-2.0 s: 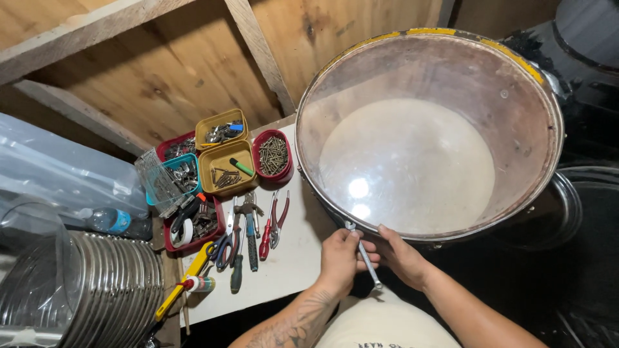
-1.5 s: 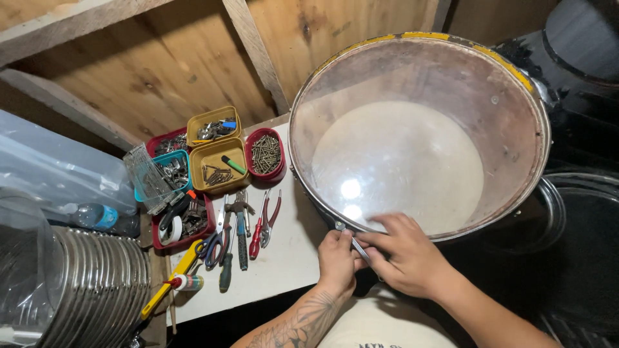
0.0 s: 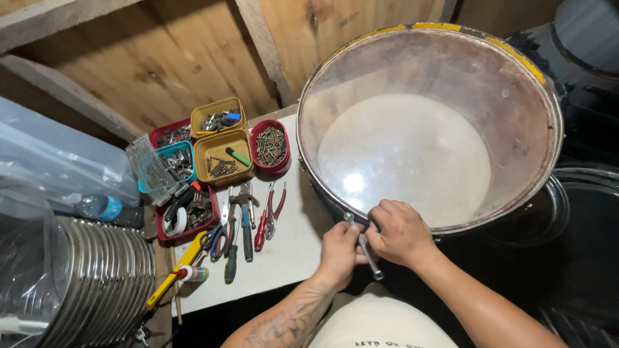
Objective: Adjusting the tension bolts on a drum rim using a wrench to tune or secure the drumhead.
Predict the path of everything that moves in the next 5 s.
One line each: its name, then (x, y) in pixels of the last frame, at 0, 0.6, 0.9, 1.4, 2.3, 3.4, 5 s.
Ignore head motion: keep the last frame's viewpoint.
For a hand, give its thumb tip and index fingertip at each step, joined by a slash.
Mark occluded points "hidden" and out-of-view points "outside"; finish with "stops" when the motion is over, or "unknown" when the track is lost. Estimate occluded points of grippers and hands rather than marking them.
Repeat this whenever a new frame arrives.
silver combination wrench: (365, 247) (348, 247) (342, 219) (339, 211) (351, 246) (356, 243) hidden
large drum with clear head: (428, 131) (432, 130) (431, 131) (434, 129) (434, 128) (438, 127) (442, 137)
left hand: (356, 228)/(362, 230) (349, 224)/(358, 230) (343, 222)/(336, 232) (341, 214)/(330, 217) (348, 224)/(355, 225) (352, 220)/(354, 229) unknown
right hand: (374, 226)/(380, 224) (372, 230)/(368, 216) (369, 233)/(369, 219) (370, 228)/(370, 217) (375, 227)/(377, 223) (371, 229)/(363, 214) (385, 226)/(385, 232)

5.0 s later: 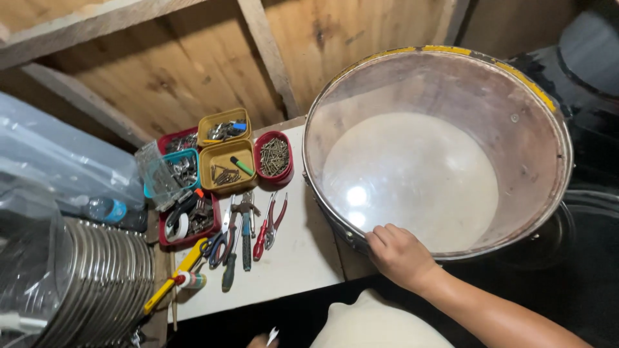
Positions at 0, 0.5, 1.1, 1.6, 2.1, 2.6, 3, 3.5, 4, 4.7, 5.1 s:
silver combination wrench: hidden (276, 341) (307, 264) (325, 260) (340, 272) (345, 233) (338, 226) (360, 260) (363, 257) (333, 225) (327, 257)
large drum with clear head: (437, 155) (418, 156) (413, 154) (416, 154) (422, 153) (415, 143) stops
right hand: (378, 241)/(377, 247) (404, 260)/(405, 255) (355, 260)/(354, 225) (366, 254)/(344, 228) (393, 254)/(367, 236) (390, 245)/(371, 227) (378, 253)/(366, 227) (379, 218)/(368, 210) (378, 222)/(372, 217) (365, 243)/(350, 222) (363, 244)/(349, 220)

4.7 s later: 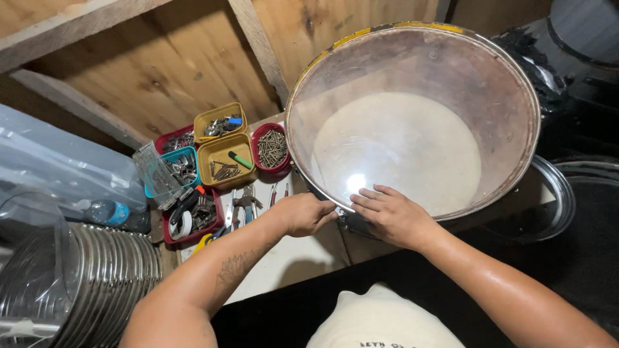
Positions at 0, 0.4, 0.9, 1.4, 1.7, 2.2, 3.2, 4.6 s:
silver combination wrench: (337, 212) (333, 244) (362, 240) (349, 244) (334, 216) (333, 215) (361, 241) (354, 244)
left hand: (335, 214)/(327, 215) (336, 229)/(342, 230) (351, 221)/(357, 225) (347, 222)/(354, 228) (334, 219)/(334, 226) (331, 218)/(323, 222) (349, 220)/(357, 226) (346, 222)/(353, 226)

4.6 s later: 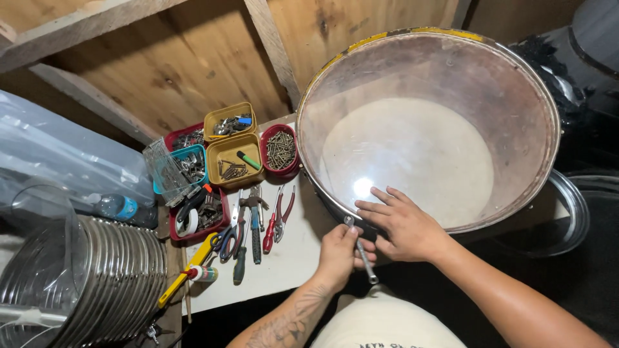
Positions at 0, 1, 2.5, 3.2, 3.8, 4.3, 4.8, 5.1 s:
silver combination wrench: (362, 251) (321, 239) (343, 218) (317, 260) (295, 297) (290, 299) (299, 284) (298, 281)
left hand: (354, 229)/(361, 233) (314, 245)/(319, 246) (346, 221)/(333, 231) (325, 262)/(314, 270) (302, 300)/(298, 299) (298, 298)/(294, 293) (305, 285)/(300, 292) (303, 283)/(301, 290)
right hand: (378, 240)/(359, 213) (377, 232)/(360, 216) (378, 234)/(361, 217) (369, 240)/(367, 214) (423, 140)/(405, 120) (417, 132)/(408, 112) (344, 219)/(354, 209) (357, 229)/(365, 223)

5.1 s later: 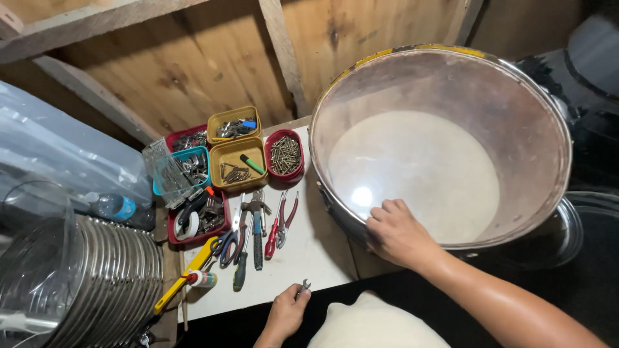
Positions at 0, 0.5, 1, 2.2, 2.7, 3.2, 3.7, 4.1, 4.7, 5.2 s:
silver combination wrench: (303, 289) (325, 270) (364, 257) (355, 253) (352, 224) (381, 256) (355, 246) (353, 225) (385, 251) (356, 229)
left hand: (307, 291)/(305, 298) (322, 272)/(327, 279) (362, 238)/(366, 238) (361, 236)/(369, 241) (351, 228)/(343, 233) (372, 234)/(375, 240) (360, 234)/(366, 243) (355, 228)/(344, 231) (371, 233)/(376, 234) (357, 232)/(356, 240)
right hand: (368, 237)/(377, 232) (431, 252)/(452, 242) (397, 205)/(399, 193) (402, 210)/(403, 203) (399, 213)/(399, 206) (402, 211)/(401, 202) (402, 214)/(399, 202) (399, 215)/(399, 207) stops

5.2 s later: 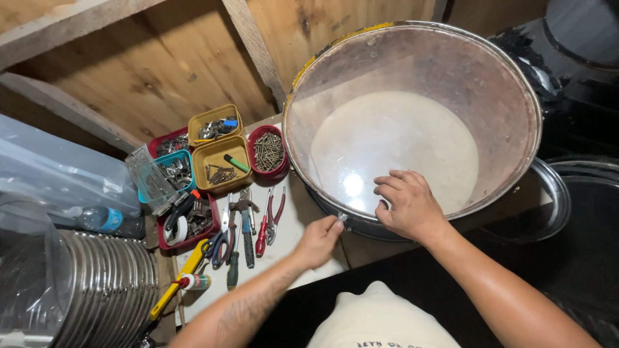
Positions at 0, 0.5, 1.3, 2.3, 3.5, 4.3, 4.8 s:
silver combination wrench: (339, 220) (337, 220) (353, 249) (342, 217) (364, 240) (336, 213) (337, 231)
left hand: (340, 223)/(340, 231) (334, 228)/(332, 229) (347, 224)/(353, 223) (339, 219)/(343, 217) (349, 216)/(356, 219) (338, 215)/(324, 223) (339, 228)/(345, 229)
right hand: (381, 203)/(378, 196) (381, 202)/(378, 194) (382, 203)/(379, 195) (382, 203)/(380, 196) (373, 214)/(382, 212) (370, 221)/(381, 227) (371, 219)/(382, 223)

